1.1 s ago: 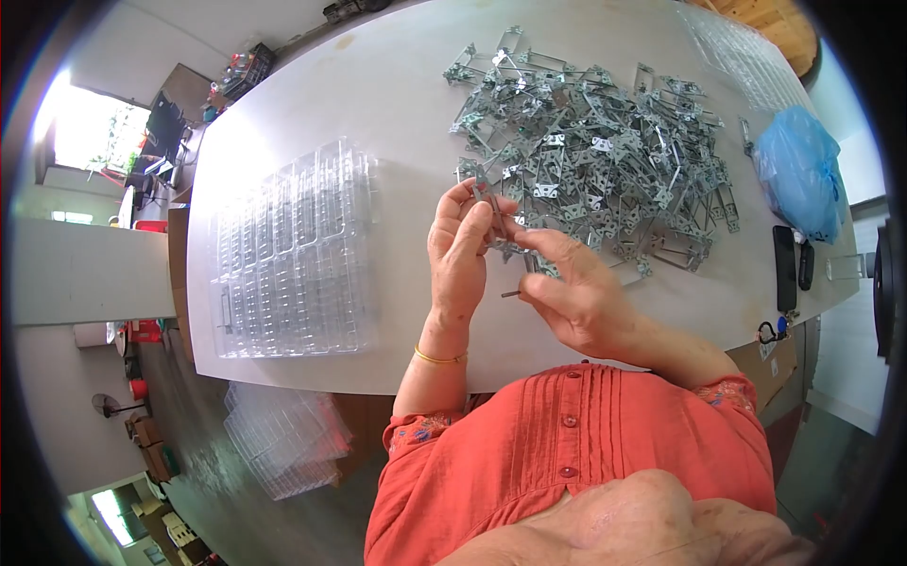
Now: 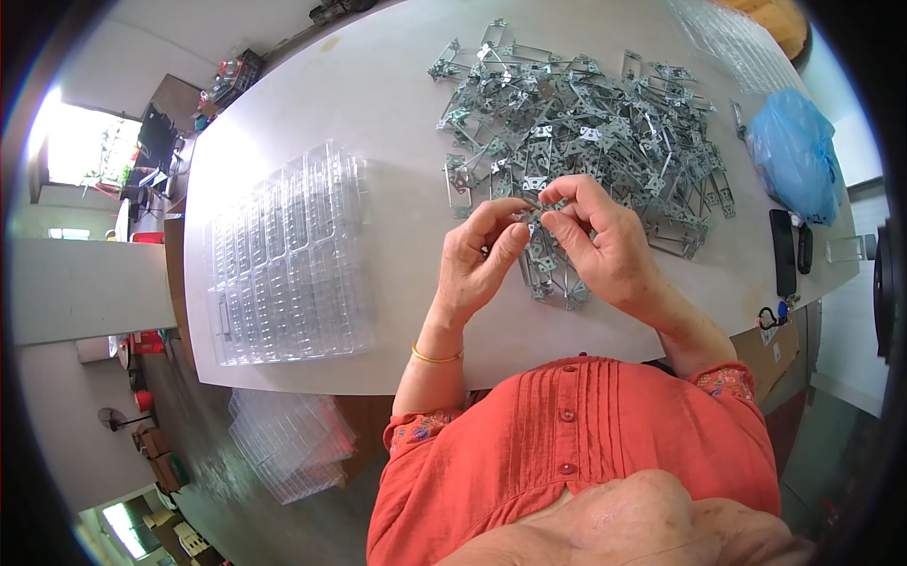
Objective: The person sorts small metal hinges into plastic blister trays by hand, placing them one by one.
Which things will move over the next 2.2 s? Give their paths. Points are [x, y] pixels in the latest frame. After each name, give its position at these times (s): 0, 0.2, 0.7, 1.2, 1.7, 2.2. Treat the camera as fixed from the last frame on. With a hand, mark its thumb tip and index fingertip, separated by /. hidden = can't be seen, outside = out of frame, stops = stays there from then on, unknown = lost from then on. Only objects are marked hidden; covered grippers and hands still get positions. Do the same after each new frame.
small metal hinge: [526, 221] [531, 224] [521, 224] [522, 218] [545, 236] [525, 220]
left hand: [522, 226]/[523, 207] [539, 236]/[529, 214] [506, 218]/[515, 217] [497, 218]/[509, 216] [538, 249]/[531, 241] [506, 217]/[513, 222]
right hand: [551, 217]/[554, 210] [548, 221]/[544, 215] [568, 196]/[562, 195] [551, 218]/[551, 217] [558, 208]/[552, 228] [564, 220]/[559, 225]

